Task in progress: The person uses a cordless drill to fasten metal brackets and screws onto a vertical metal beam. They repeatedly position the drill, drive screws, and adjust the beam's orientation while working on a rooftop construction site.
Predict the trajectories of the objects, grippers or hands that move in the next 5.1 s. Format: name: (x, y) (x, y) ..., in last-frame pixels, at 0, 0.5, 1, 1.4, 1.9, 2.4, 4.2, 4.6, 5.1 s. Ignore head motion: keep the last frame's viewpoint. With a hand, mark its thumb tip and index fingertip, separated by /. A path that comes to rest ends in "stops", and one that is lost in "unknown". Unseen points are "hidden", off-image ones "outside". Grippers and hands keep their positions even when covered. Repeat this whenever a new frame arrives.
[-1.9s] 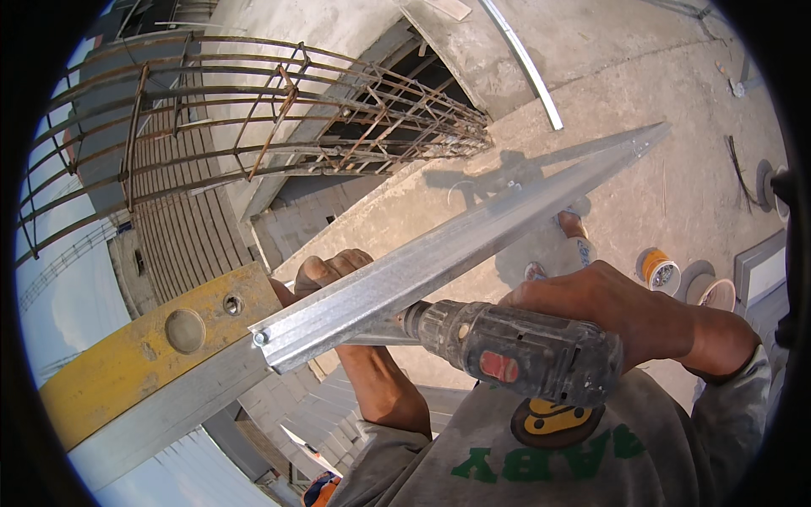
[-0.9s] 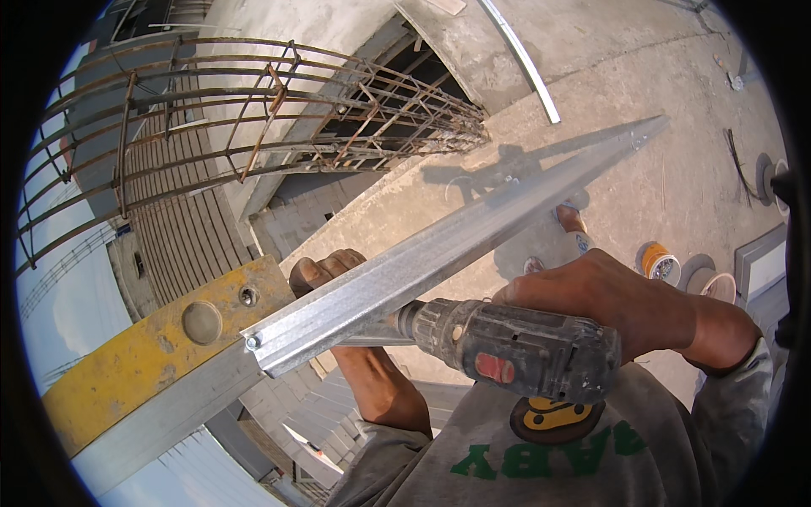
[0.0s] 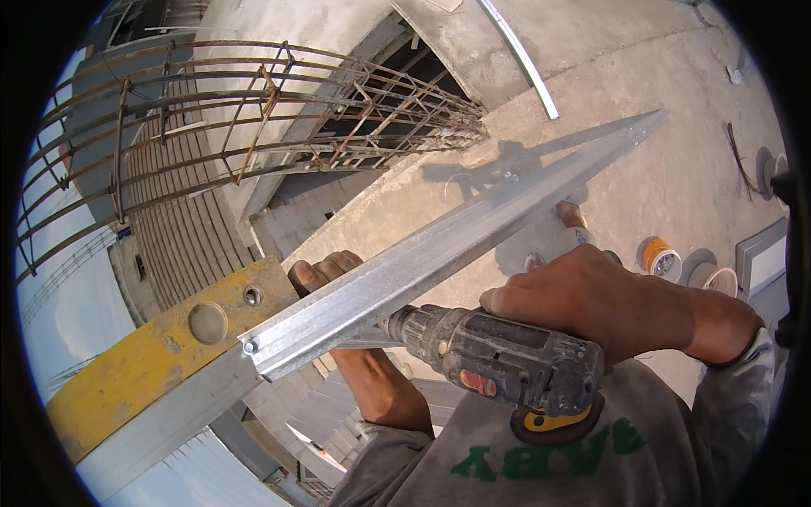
gray cordless drill: (509, 359) (503, 354) (514, 337) (510, 347) (507, 359) (506, 358) (551, 361) (600, 349) (529, 380)
left hand: (305, 290)/(318, 289) (299, 259)/(319, 261) (299, 257)/(319, 259) (299, 259)/(319, 260) (303, 263)/(323, 263) (304, 262)/(325, 263) (311, 247)/(287, 228) (294, 232)/(316, 183) (282, 313)/(344, 196)
right hand: (526, 361)/(503, 318) (525, 350)/(499, 310) (524, 286)/(488, 272) (534, 349)/(500, 306) (526, 314)/(490, 290) (524, 301)/(486, 282) (575, 352)/(537, 310) (569, 387)/(578, 345) (515, 396)/(523, 378)

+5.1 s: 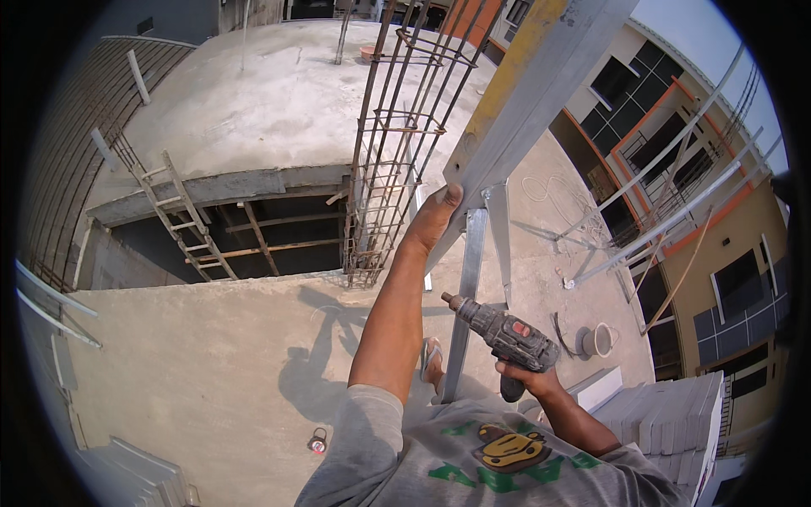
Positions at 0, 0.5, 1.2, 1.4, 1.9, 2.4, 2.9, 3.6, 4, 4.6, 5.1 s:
gray cordless drill: (513, 338) (506, 340) (539, 322) (544, 307) (528, 271) (530, 273) (537, 270) (549, 278) stops
galvanized metal brace: (464, 302) (464, 302) (464, 302) (464, 302) (477, 305) (479, 299) (476, 299) (486, 310) (489, 311) stops
left hand: (457, 184)/(467, 185) (471, 209)/(471, 190) (469, 235)/(434, 209) (455, 237)/(414, 220) (445, 230)/(433, 234) (449, 233)/(438, 237) (460, 236)/(438, 235) (472, 243)/(449, 242) (474, 244)/(451, 241) (476, 251)/(455, 247) (479, 253)/(455, 249)
right hand: (498, 369)/(502, 350) (492, 367)/(496, 352) (525, 354)/(524, 329) (533, 334)/(528, 309) (528, 295)/(520, 280) (534, 298)/(522, 281) (536, 296)/(528, 280) (550, 307)/(532, 277) (553, 316)/(540, 283) (551, 313)/(538, 282) (559, 311)/(532, 271)

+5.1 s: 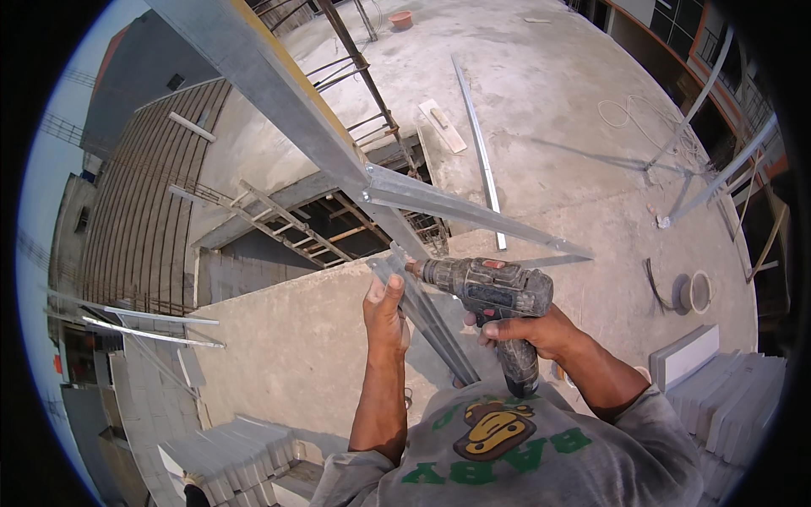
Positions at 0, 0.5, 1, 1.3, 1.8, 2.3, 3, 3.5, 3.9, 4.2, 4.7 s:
gray cordless drill: (499, 289) (492, 310) (502, 285) (494, 301) (505, 299) (512, 305) (517, 308) (531, 306) (534, 310) (532, 302) (540, 306)
galvanized metal brace: (432, 324) (436, 327) (436, 325) (436, 326) (439, 325) (441, 325) (442, 320) (443, 319) (443, 320) (443, 318) (444, 308)
left hand: (394, 276)/(401, 261) (396, 279)/(406, 262) (397, 273)/(405, 260) (395, 276)/(402, 260) (395, 274)/(404, 259) (399, 274)/(402, 254) (399, 267)/(406, 254) (389, 255)/(389, 244) (407, 263)/(394, 254) (381, 254)/(391, 247) (397, 248)/(410, 236)
right hand: (488, 332)/(479, 277) (480, 349)/(478, 302) (489, 315)/(496, 281) (489, 337)/(483, 300) (493, 339)/(485, 307) (499, 344)/(490, 303) (503, 346)/(499, 306) (517, 347)/(513, 313) (519, 346)/(515, 312) (517, 340)/(513, 304) (524, 344)/(521, 312)

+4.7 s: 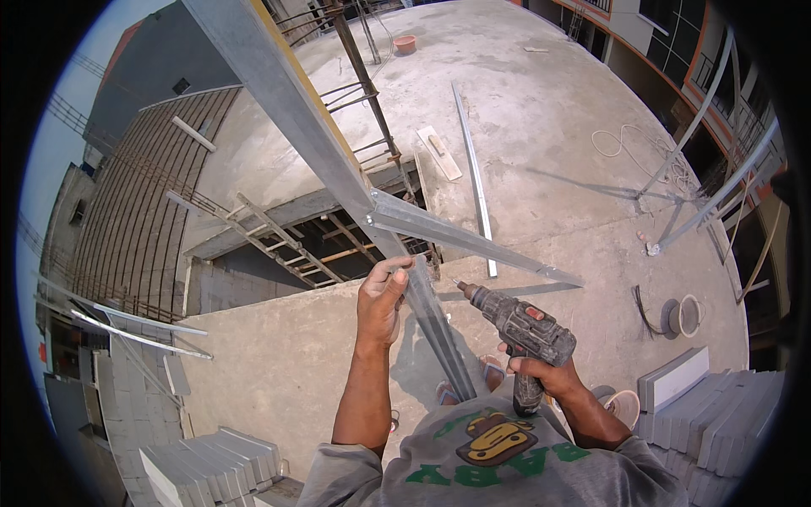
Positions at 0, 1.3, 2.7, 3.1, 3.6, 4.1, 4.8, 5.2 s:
gray cordless drill: (530, 330) (531, 324) (529, 324) (521, 334) (528, 333) (527, 335) (496, 352) (490, 363)
galvanized metal brace: (438, 330) (438, 320) (433, 325) (427, 325) (428, 328) (430, 328) (431, 340) (423, 319)
left hand: (397, 270)/(409, 260) (409, 270)/(400, 265) (405, 264)/(373, 250) (418, 267)/(384, 246) (417, 271)/(386, 254) (418, 267)/(385, 249) (415, 273)/(382, 252) (405, 278)/(377, 264)
right hand: (514, 365)/(512, 334) (518, 360)/(514, 333) (520, 358)/(516, 335) (508, 366)/(506, 342) (515, 366)/(513, 341) (514, 371)/(511, 344) (493, 392)/(490, 348) (492, 392)/(475, 346)

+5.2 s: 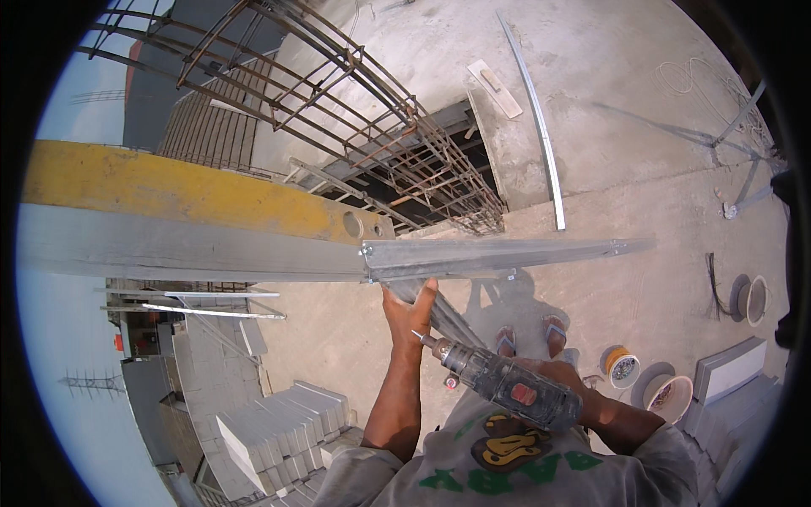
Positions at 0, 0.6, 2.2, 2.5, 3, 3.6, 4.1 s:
gray cordless drill: (517, 388) (524, 389) (526, 375) (526, 371) (523, 378) (523, 372) (508, 383)
galvanized metal brace: (454, 324) (470, 339) (470, 342) (470, 345) (467, 355) (468, 349) (466, 328)
left hand: (433, 281)/(404, 260) (427, 282)/(395, 265) (431, 292)/(404, 279) (421, 297)/(411, 292) (418, 318)/(413, 317) (420, 311)/(409, 302) (435, 276)/(405, 260)
right hand: (512, 420)/(504, 367) (537, 412)/(499, 373) (538, 384)/(494, 369) (541, 382)/(496, 364) (532, 393)/(493, 378) (532, 384)/(493, 369) (511, 408)/(483, 366)

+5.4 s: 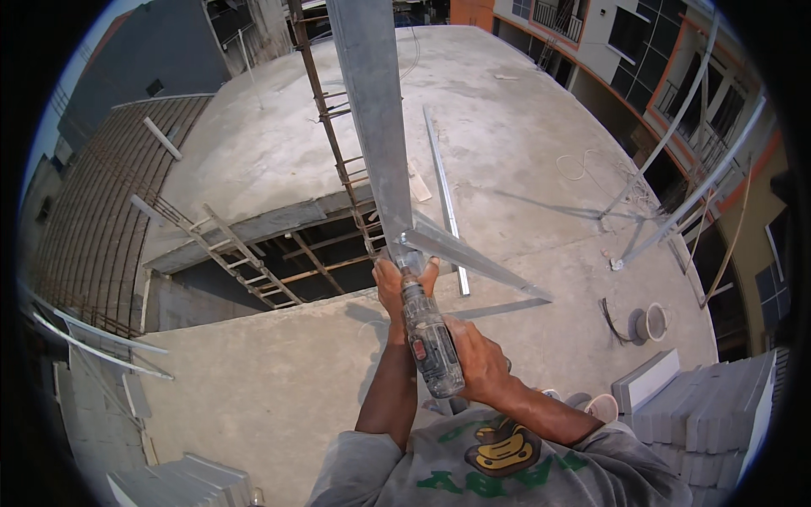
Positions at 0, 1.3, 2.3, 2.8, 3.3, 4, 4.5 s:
gray cordless drill: (431, 342) (438, 345) (448, 357) (468, 362) (475, 363) (481, 364) (456, 366)
galvanized metal brace: (416, 264) (453, 405) (439, 337) stops
left hand: (432, 260)/(394, 253) (424, 274)/(412, 239) (412, 275)/(433, 255) (406, 246)/(436, 249) (407, 238)/(433, 253) (404, 239)/(452, 242) (409, 252)/(457, 259)
right hand: (438, 366)/(449, 314) (434, 369)/(449, 322) (426, 377)/(455, 335) (438, 382)/(463, 341) (441, 386)/(464, 354) (439, 389)/(468, 362) (416, 384)/(459, 356)

